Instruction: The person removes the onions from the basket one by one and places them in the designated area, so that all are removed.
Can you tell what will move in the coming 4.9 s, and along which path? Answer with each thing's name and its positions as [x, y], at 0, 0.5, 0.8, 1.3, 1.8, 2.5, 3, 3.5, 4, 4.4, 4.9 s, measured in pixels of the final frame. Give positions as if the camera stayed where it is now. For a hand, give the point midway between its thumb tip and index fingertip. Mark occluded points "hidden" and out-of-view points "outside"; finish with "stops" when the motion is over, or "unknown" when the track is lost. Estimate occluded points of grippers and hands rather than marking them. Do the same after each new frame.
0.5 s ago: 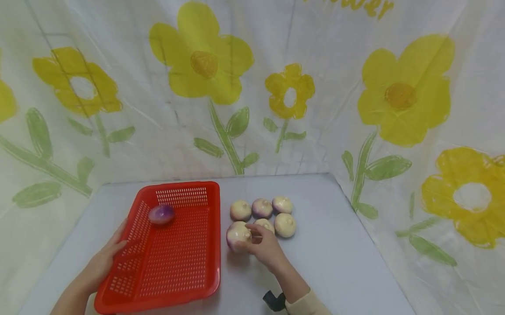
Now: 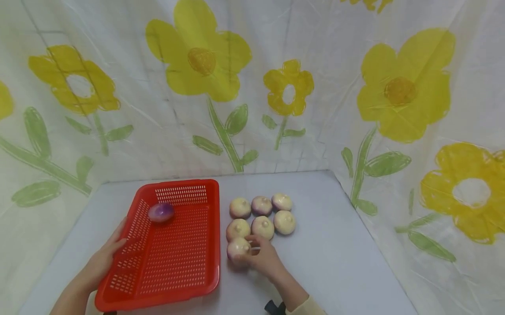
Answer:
right hand: [237, 247] [235, 251] [236, 251] [237, 252] [236, 252] [237, 253] [242, 249] [230, 224] [184, 203] [164, 204] [160, 209]

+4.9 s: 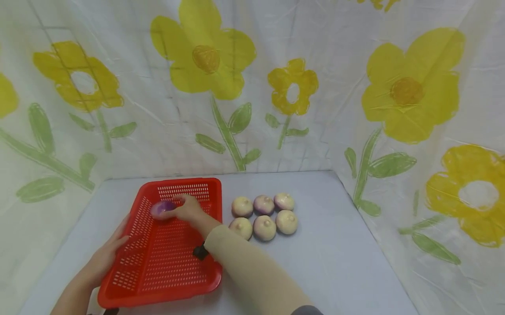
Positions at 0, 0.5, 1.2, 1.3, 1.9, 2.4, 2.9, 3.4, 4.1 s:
purple and white onion: [163, 210] [161, 211] [153, 228] [154, 228] [160, 219] [169, 217] [196, 212] [226, 221] [259, 241]
right hand: [162, 206] [152, 214] [146, 231] [147, 231] [155, 223] [163, 217] [194, 210] [225, 219] [260, 240]

